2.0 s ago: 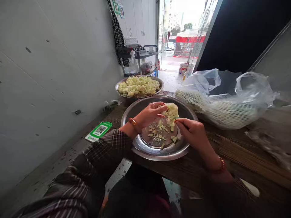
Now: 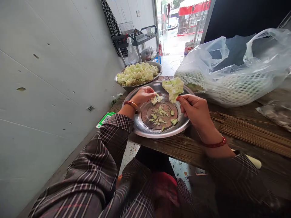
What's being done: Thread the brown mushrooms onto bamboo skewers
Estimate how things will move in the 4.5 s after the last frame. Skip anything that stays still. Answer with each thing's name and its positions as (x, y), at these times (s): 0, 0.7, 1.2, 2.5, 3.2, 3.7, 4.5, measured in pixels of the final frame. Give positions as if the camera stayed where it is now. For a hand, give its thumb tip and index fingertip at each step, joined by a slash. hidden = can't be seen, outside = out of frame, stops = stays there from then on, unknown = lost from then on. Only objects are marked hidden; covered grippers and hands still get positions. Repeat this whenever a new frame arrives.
bamboo skewer with cauliflower: (173, 88) (164, 98) (165, 97) (165, 99) (163, 96) stops
small cauliflower floret: (157, 99) (155, 82) (155, 83) stops
left hand: (158, 96)/(155, 95) (153, 84)/(148, 85) (153, 84)/(148, 86) (153, 85)/(154, 90) (153, 87)/(155, 92) stops
right hand: (177, 99)/(175, 102) (170, 106)/(169, 109) (171, 105)/(170, 108) stops

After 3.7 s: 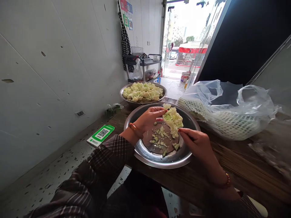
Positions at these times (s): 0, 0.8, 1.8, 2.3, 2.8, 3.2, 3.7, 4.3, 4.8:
bamboo skewer with cauliflower: (173, 121) (173, 121) (172, 118) (173, 118) (177, 112) (174, 110) (173, 116) (171, 117) (172, 120)
left hand: (168, 111)/(168, 114) (168, 111)/(167, 115) (171, 111)/(171, 113) (172, 111)/(172, 114) (170, 105)/(174, 109) (181, 112)/(178, 110) (175, 117)/(174, 116) (176, 121)/(170, 117) (175, 119)/(172, 118)
right hand: (181, 133)/(176, 133) (181, 133)/(176, 132) (181, 134)/(175, 132) (180, 134)/(175, 130) (184, 128)/(179, 126) (180, 128)/(175, 124) (176, 136)/(173, 130) (175, 138)/(172, 132) (175, 139)/(172, 134)

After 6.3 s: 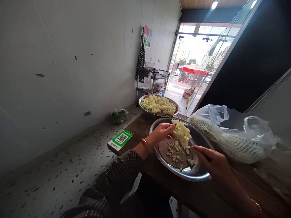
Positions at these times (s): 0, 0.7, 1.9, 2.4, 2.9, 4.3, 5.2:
bamboo skewer with cauliflower: (182, 134) (176, 102) (165, 101) (163, 101) hidden hidden hidden
cauliflower scraps: (179, 153) (179, 153) (179, 153) (179, 153) (179, 153) (184, 157) hidden
left hand: (178, 127)/(176, 132) (169, 145)/(170, 141) (169, 149)/(170, 143) (169, 149)/(170, 143) (169, 140)/(171, 137) (192, 157)/(191, 149) unknown
right hand: (196, 152)/(191, 149) (181, 109)/(179, 110) (166, 103)/(165, 100) (168, 103)/(165, 99) (190, 112)/(189, 107) (235, 187)/(234, 176) (234, 189)/(232, 177)

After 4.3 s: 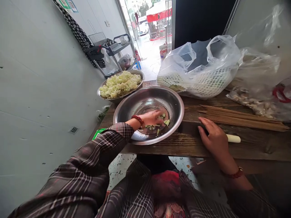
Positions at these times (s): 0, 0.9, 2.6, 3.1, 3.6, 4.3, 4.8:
steel basin: (149, 115) (149, 115) (152, 123) (143, 132) (106, 147) (54, 191) (66, 175)
cauliflower scraps: (156, 125) hidden (136, 178) stops
right hand: (199, 127)/(198, 118) (199, 129)/(197, 120) (175, 138)/(175, 140) (165, 142)/(170, 144) unknown

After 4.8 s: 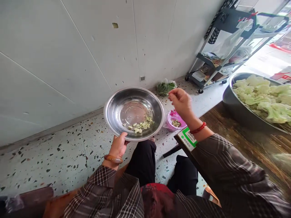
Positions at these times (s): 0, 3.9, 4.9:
steel basin: (134, 114) (146, 125) (143, 130)
left hand: (129, 133)/(126, 130) (135, 135)/(134, 130) (132, 151)/(132, 144)
right hand: (170, 97)/(167, 96) (164, 122)/(162, 119) (133, 154)/(132, 154)

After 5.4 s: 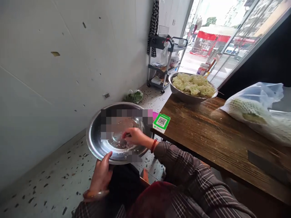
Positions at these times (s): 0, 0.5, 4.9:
left hand: (115, 152)/(114, 150) (111, 148)/(110, 144) unknown
right hand: (126, 138)/(122, 139) (149, 97)/(148, 98) unknown

